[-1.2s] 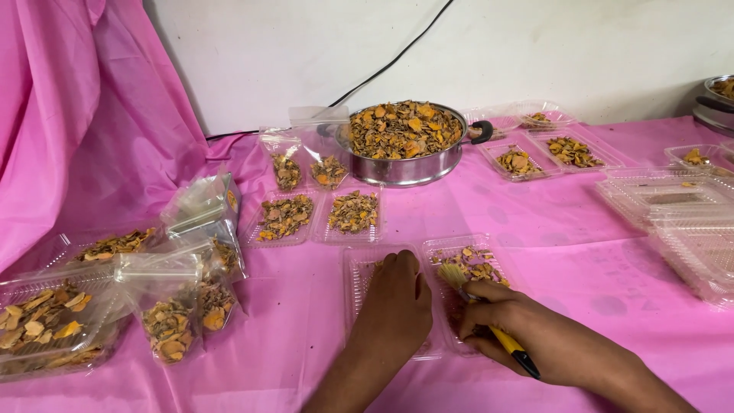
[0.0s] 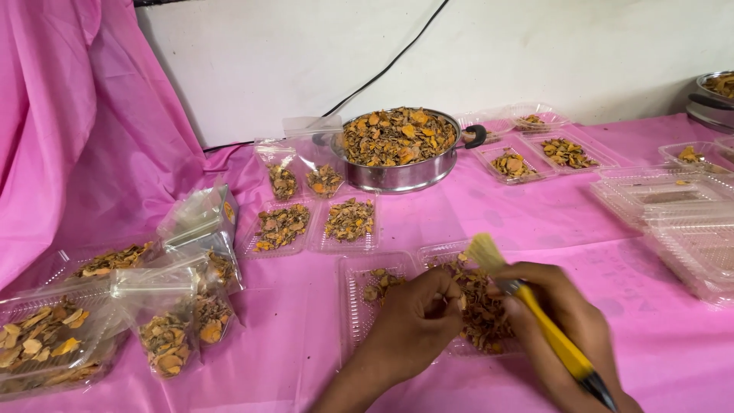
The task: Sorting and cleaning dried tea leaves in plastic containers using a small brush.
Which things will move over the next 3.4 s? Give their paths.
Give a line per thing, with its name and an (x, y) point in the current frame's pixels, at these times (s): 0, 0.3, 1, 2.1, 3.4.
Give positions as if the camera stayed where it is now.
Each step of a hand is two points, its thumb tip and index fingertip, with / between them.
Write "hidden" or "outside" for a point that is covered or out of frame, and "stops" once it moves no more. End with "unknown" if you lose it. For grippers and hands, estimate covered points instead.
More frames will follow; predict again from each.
small yellow-handled brush: (541, 318) (542, 352) (518, 320) (527, 355) (533, 291)
left hand: (453, 313)/(450, 316) (444, 302)/(445, 304) (458, 313)/(464, 318) (473, 310)/(466, 324) (397, 283)/(395, 299)
right hand: (512, 302)/(502, 275) (515, 344)/(499, 319) (484, 310)/(467, 287) (501, 355)/(484, 323) (532, 310)/(480, 281)

